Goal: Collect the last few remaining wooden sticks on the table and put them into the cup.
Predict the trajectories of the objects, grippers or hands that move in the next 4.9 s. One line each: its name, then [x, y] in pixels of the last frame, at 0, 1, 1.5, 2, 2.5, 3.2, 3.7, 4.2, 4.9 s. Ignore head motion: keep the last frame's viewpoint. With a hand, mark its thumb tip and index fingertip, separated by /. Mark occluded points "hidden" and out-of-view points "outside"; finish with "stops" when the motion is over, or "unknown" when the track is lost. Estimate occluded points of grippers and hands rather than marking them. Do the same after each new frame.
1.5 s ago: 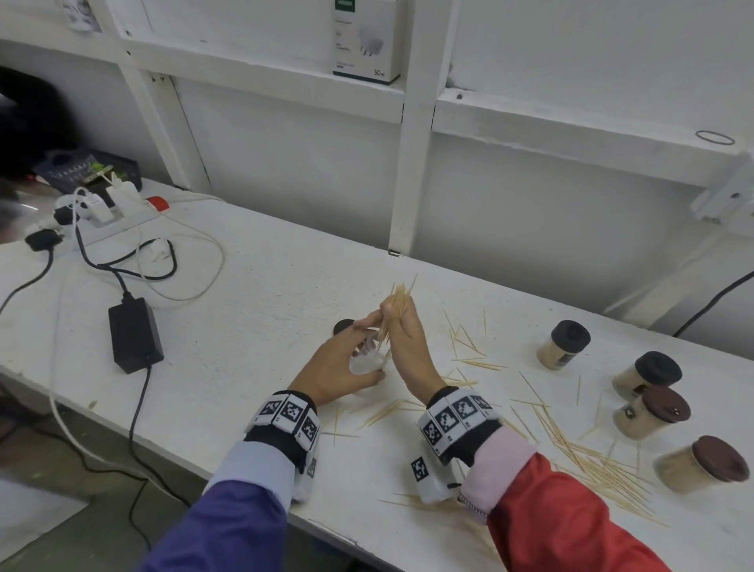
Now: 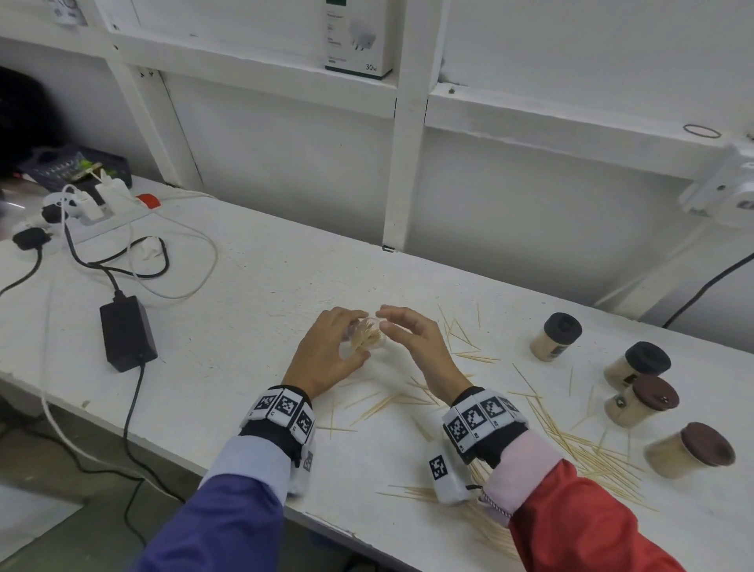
clear plastic cup: [363, 336] [341, 344] [358, 347] [360, 347] [363, 343] [352, 327] [356, 331] stops
small bunch of wooden sticks: [383, 406] [374, 410] [375, 403] [401, 348] [372, 341] hidden hidden hidden hidden
single wooden stick: hidden hidden hidden [370, 393] [370, 393] [370, 393] [368, 395] [375, 397] [376, 327]
left hand: [367, 354]/[365, 315] [340, 357]/[344, 329] [355, 361]/[357, 333] [361, 357]/[359, 328] [370, 356]/[362, 325] [355, 344]/[347, 315] [357, 347]/[350, 319] [358, 349]/[351, 323] [358, 351]/[352, 325]
right hand: [380, 326]/[379, 312] [384, 415]/[365, 385] [392, 396]/[392, 394] [408, 355]/[412, 357] [386, 334]/[383, 335] [388, 356]/[400, 347] [390, 388]/[384, 394] [389, 388]/[385, 392] [389, 322]/[389, 325]

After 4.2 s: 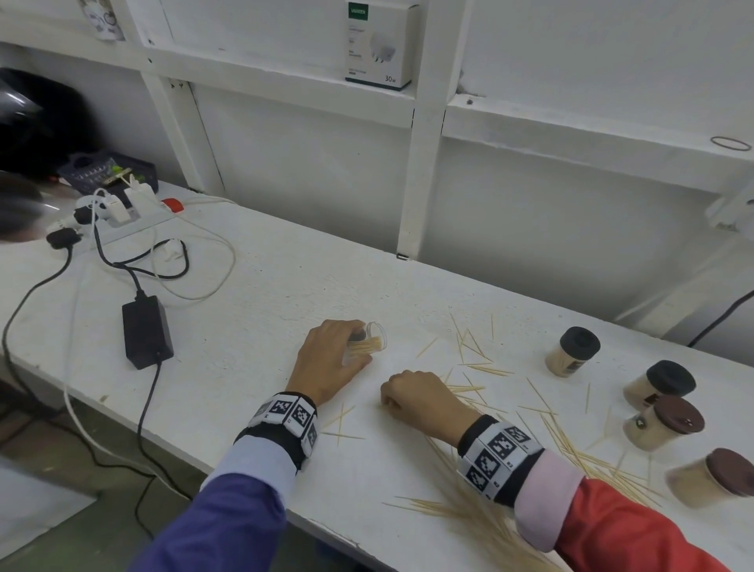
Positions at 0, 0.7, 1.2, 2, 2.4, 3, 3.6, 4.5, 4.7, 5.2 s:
clear plastic cup: [366, 340] [367, 341] [353, 323] [363, 334] [379, 353] [402, 345] [415, 344] [415, 348] stops
single wooden stick: [384, 406] [387, 334] hidden hidden hidden hidden hidden hidden hidden hidden
few wooden sticks: [341, 427] [341, 427] [341, 427] [370, 391] [391, 336] [416, 335] hidden hidden hidden hidden
left hand: [368, 356]/[363, 329] [369, 358]/[363, 331] [357, 337]/[343, 317] [369, 349]/[357, 329] [385, 367]/[376, 339] [412, 355]/[401, 327] [417, 357]/[408, 326] [418, 362]/[409, 331] stops
right hand: [398, 397]/[394, 401] [401, 330]/[400, 333] [352, 422]/[345, 397] [364, 389]/[369, 390] [414, 329]/[405, 331] [420, 326]/[415, 329] [461, 342]/[477, 343] [438, 412]/[441, 392] [445, 421]/[443, 394] [464, 399]/[445, 371]

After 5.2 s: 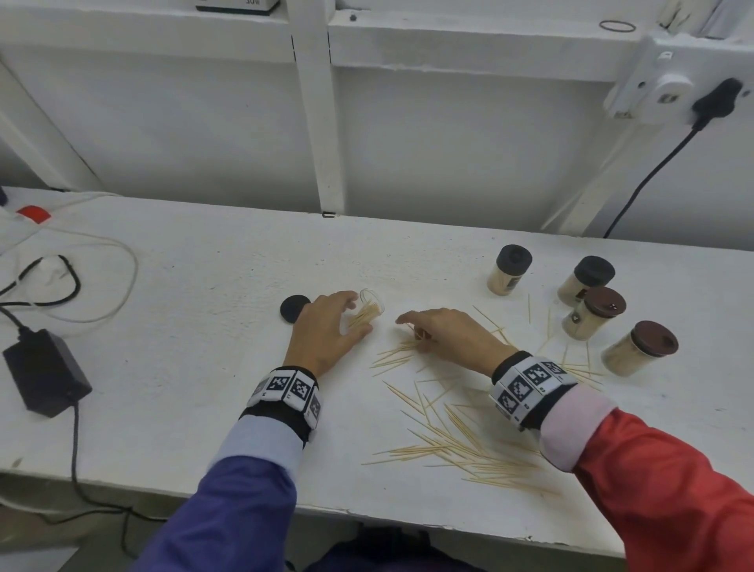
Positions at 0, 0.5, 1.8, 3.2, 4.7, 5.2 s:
clear plastic cup: [363, 310] [363, 310] [370, 321] [356, 299] [363, 314] [339, 292]
small bunch of wooden sticks: [398, 350] [403, 346] [382, 311] [365, 293] hidden hidden
left hand: [369, 323]/[353, 295] [370, 323]/[354, 295] [381, 334]/[370, 303] [371, 315]/[354, 294] [378, 315]/[363, 302] [348, 301]/[327, 277]
right hand: [420, 342]/[396, 321] [424, 342]/[422, 347] [391, 303]/[384, 308] [402, 297]/[383, 286] [375, 288]/[368, 292] [385, 315]/[362, 318]

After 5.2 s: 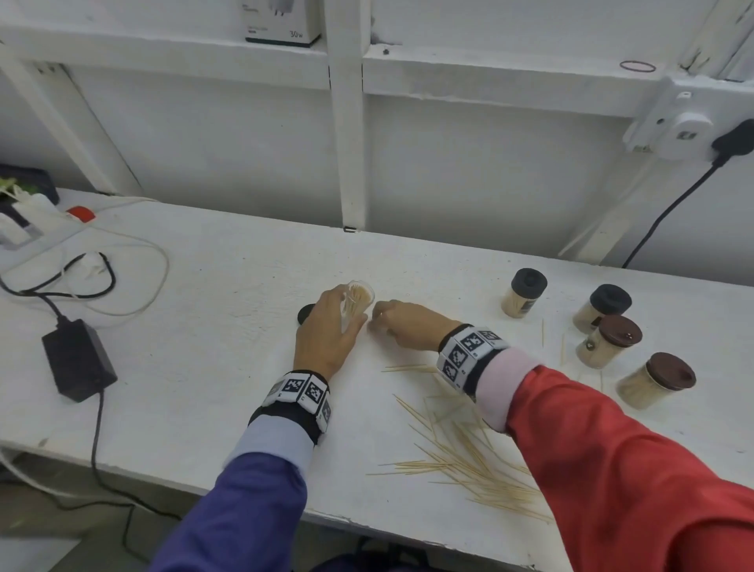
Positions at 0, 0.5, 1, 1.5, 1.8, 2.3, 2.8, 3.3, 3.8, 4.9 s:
clear plastic cup: [355, 303] [361, 308] [366, 312] [365, 314] [364, 314] [379, 322] [421, 337] [423, 338] [425, 339] [429, 342]
thick bunch of wooden sticks: [454, 449] [454, 449] [454, 449] [436, 441] [433, 443] [431, 438] [434, 433] [437, 435] [445, 430] [475, 321]
left hand: [363, 313]/[344, 288] [369, 320]/[351, 294] [373, 324]/[356, 299] [374, 327]/[357, 302] [375, 327]/[358, 303] [391, 339]/[374, 311] [425, 354]/[416, 322] [429, 355]/[419, 324] [430, 355]/[420, 324] [438, 358]/[426, 327]
right hand: [398, 329]/[375, 331] [421, 365]/[417, 370] [469, 362]/[463, 366] [436, 443]/[446, 402] [430, 475]/[444, 406] [432, 470]/[442, 415] [448, 455]/[448, 428] [453, 455]/[450, 433] [463, 429]/[464, 431] [474, 319]/[468, 318]

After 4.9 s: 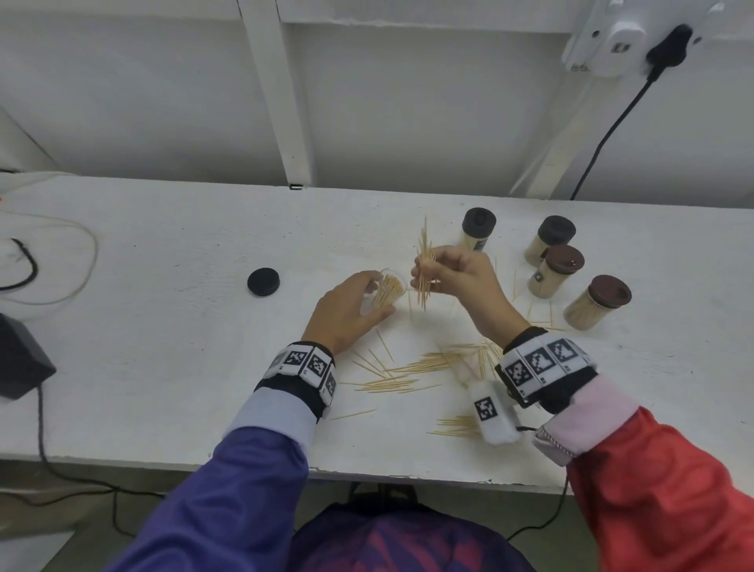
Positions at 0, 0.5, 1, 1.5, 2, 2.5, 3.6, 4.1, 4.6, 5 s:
clear plastic cup: [384, 292] [384, 294] [381, 292] [384, 288] [363, 270] [363, 276] [365, 282] [365, 281] [366, 282] [375, 281]
thick bunch of wooden sticks: [424, 264] [405, 251] [395, 264] [394, 280] [363, 270] hidden hidden hidden hidden hidden
bunch of wooden sticks: hidden hidden hidden hidden [429, 363] [429, 363] [411, 367] [410, 370] [412, 360] [424, 317]
left hand: [393, 306]/[380, 278] [397, 307]/[387, 278] [395, 302]/[384, 275] [392, 301]/[383, 272] [358, 289]/[355, 257] [356, 293]/[355, 261] [356, 297]/[356, 265] [358, 298]/[356, 266] [359, 296]/[357, 266] [376, 296]/[367, 266]
right hand: [423, 263]/[417, 262] [409, 245]/[402, 242] [390, 268]/[385, 259] [410, 258]/[390, 260] [420, 276]/[415, 265] [432, 306]/[392, 298] [413, 385]/[423, 366] [427, 364]/[425, 369] [427, 350]/[430, 357] [421, 311]/[423, 317]

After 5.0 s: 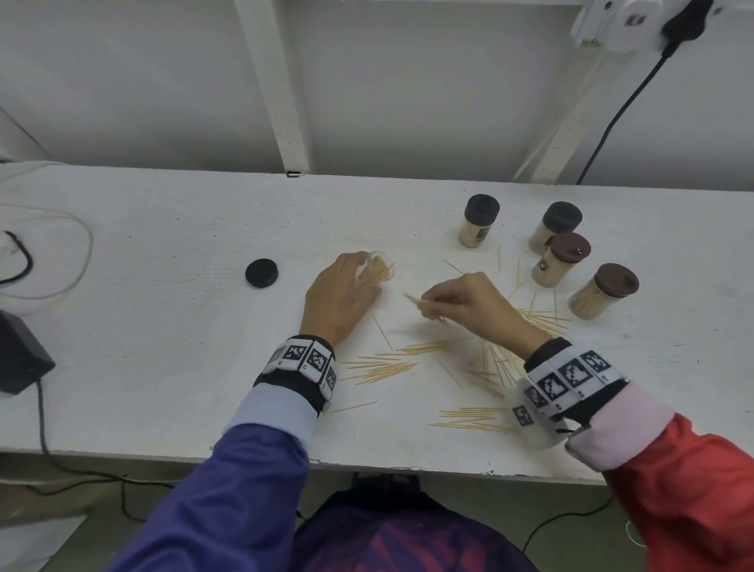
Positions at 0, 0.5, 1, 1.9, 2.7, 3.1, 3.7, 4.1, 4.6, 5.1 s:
clear plastic cup: [375, 271] [388, 281] [379, 281] [392, 284] [382, 276] stops
bunch of wooden sticks: [425, 308] [397, 249] [387, 263] [400, 280] hidden hidden hidden hidden hidden hidden
small bunch of wooden sticks: [424, 348] [424, 348] [424, 348] [424, 348] [424, 348] [424, 348] [424, 348] [420, 347] [426, 324] [391, 278]
left hand: [376, 287]/[366, 256] [396, 294]/[387, 264] [391, 289]/[382, 259] [396, 299]/[388, 268] [370, 301]/[373, 255] [385, 293]/[382, 261] [380, 294]/[374, 263] [380, 296]/[375, 264] [381, 297]/[377, 266] [391, 296]/[380, 266]
right hand: [422, 302]/[424, 308] [395, 252]/[390, 249] [387, 264]/[383, 256] [389, 236]/[389, 237] [397, 292]/[396, 259] [405, 291]/[390, 264] [413, 339]/[410, 317] [431, 340]/[431, 346] [427, 319]/[432, 322] [397, 267]/[391, 266]

